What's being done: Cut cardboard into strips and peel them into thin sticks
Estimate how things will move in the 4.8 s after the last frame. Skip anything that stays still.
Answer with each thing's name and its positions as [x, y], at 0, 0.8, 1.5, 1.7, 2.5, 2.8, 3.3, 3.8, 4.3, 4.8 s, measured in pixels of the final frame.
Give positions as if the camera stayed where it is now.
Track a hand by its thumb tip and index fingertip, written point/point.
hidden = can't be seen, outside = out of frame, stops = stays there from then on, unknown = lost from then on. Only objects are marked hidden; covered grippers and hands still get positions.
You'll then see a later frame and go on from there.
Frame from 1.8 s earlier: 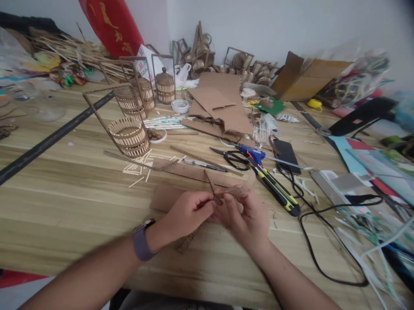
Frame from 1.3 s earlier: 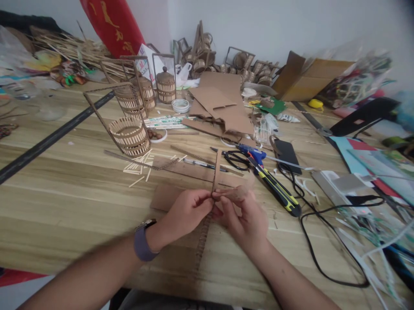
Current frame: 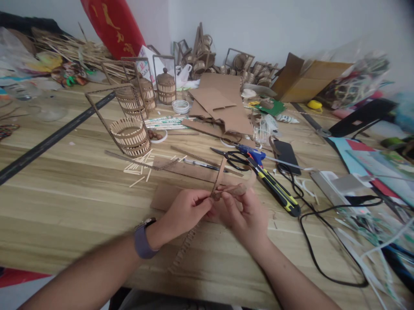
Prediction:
corrugated cardboard strip: [212, 199] [212, 199] [211, 198] [210, 196] [211, 198] [208, 196] [208, 198] [190, 233] [173, 247] [194, 235]
curled brown paper liner: [237, 189] [239, 189] [243, 192] [235, 190] [243, 185] [235, 187] [243, 187] [244, 192] [248, 195] [250, 193]
right hand: [224, 193]/[220, 194] [225, 193]/[222, 193] [224, 195]/[220, 194] [218, 199]/[214, 197] [225, 190]/[224, 191] [216, 200]/[214, 196] [221, 196]/[219, 191] [220, 198]/[216, 194] [222, 201]/[216, 198] [227, 198]/[223, 196]

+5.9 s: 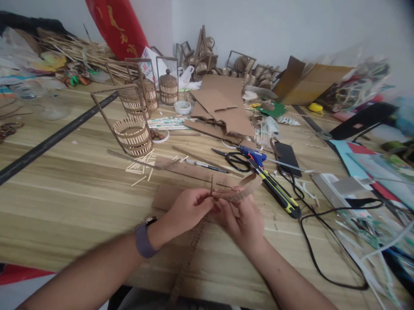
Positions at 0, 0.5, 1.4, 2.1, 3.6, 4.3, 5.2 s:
corrugated cardboard strip: [196, 236] [191, 237] [189, 239] [185, 238] [188, 238] [177, 241] [183, 238]
right hand: [222, 200]/[215, 197] [228, 190]/[224, 191] [225, 196]/[220, 194] [217, 201]/[211, 201] [221, 198]/[215, 194] [223, 196]/[218, 193] [225, 195]/[221, 192]

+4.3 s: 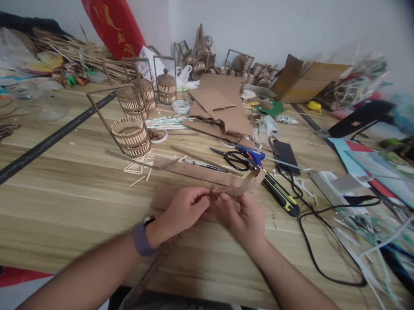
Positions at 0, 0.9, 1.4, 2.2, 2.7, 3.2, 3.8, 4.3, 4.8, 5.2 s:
corrugated cardboard strip: [176, 241] [182, 238] [185, 238] [174, 244] [175, 250] [165, 264] [223, 231] [167, 184] [144, 169] [144, 169]
curled brown paper liner: [248, 187] [248, 186] [251, 191] [245, 179] [257, 177] [243, 182] [247, 174] [239, 156] [245, 161] [248, 158]
narrow straight cardboard strip: [193, 157] [193, 157] [193, 157] [193, 157] [193, 157] [193, 157] [193, 157] [193, 157] [204, 160] [186, 115]
left hand: [209, 198]/[214, 208] [212, 197]/[214, 209] [210, 193]/[216, 202] [215, 200]/[216, 212] [219, 209]/[219, 224] [228, 238]/[222, 246] [220, 244]/[220, 248] [174, 194]/[179, 201] [188, 154]/[190, 154] [171, 140]/[171, 142]
right hand: [222, 195]/[217, 192] [224, 194]/[219, 192] [217, 200]/[210, 194] [232, 186]/[232, 194] [245, 178]/[242, 185] [226, 193]/[226, 201] [228, 194]/[222, 195] [231, 186]/[230, 186] [236, 186]/[236, 186] [236, 182]/[228, 175]

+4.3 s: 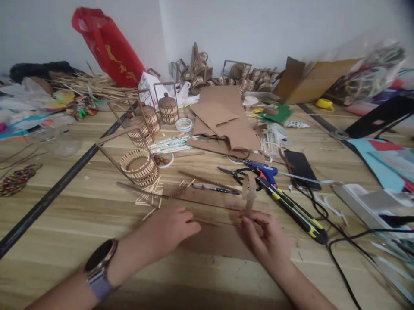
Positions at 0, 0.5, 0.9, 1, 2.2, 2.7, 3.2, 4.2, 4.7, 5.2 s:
corrugated cardboard strip: [178, 226] [153, 213] stops
curled brown paper liner: [250, 191] [256, 197] [258, 191] [254, 180] [229, 187] stops
narrow straight cardboard strip: [203, 180] [213, 182] [189, 143] [192, 144] [204, 182] [200, 188] [199, 183] [193, 175] [195, 172] [207, 174]
left hand: [186, 229]/[191, 236] [195, 178]/[197, 177] [177, 171]/[177, 171] [179, 176]/[179, 179] [225, 227]/[224, 218] [226, 226]/[222, 218] [230, 231]/[224, 222] [221, 226]/[219, 220] stops
right hand: [245, 220]/[244, 219] [250, 219]/[250, 221] [249, 213]/[240, 206] [245, 209]/[236, 197] [226, 242]/[223, 238] [229, 240]/[221, 240] [231, 239]/[225, 242] [226, 232]/[221, 238] [227, 234]/[224, 242] [228, 236]/[226, 246]

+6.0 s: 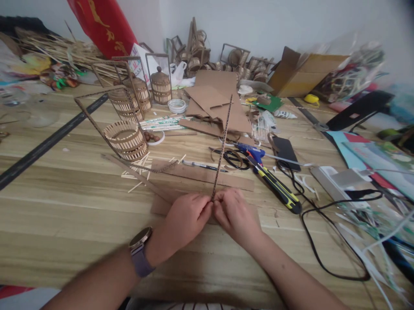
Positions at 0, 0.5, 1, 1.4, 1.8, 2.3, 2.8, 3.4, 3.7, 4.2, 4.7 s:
narrow straight cardboard strip: [223, 148] [227, 152] [213, 161] [205, 168] [206, 170] [208, 172] [214, 171] [214, 171] [212, 173] [209, 176] [208, 177]
left hand: [208, 203]/[208, 211] [206, 202]/[204, 214] [210, 200]/[203, 215] [210, 203]/[206, 218] [211, 204]/[205, 219] [210, 206]/[206, 220] [209, 202]/[201, 216] [210, 201]/[205, 214] [211, 203]/[203, 217] [212, 207]/[206, 221] [213, 207]/[207, 221]

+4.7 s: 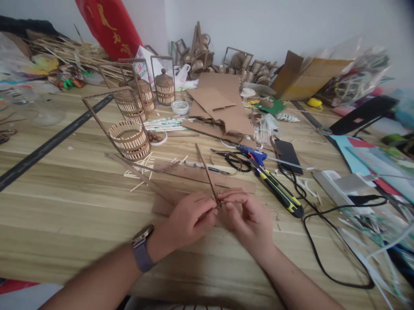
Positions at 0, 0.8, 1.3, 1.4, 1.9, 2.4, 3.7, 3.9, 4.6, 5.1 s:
narrow straight cardboard strip: [210, 178] [213, 178] [214, 178] [219, 170] [220, 178] [215, 180] [221, 177] [220, 178] [218, 179] [216, 185]
left hand: [215, 209]/[208, 222] [216, 207]/[210, 221] [216, 205]/[211, 216] [215, 203]/[215, 213] [212, 205]/[212, 218] [217, 203]/[219, 214] [217, 202]/[217, 217] [216, 204]/[214, 221] [217, 202]/[217, 213] [216, 204]/[215, 220]
right hand: [227, 201]/[223, 204] [227, 201]/[223, 204] [224, 206]/[220, 209] [222, 207]/[218, 210] [225, 204]/[221, 206] [226, 205]/[221, 207] [221, 205]/[215, 204] [224, 203]/[220, 202] [218, 205]/[216, 203] [227, 198]/[223, 202]

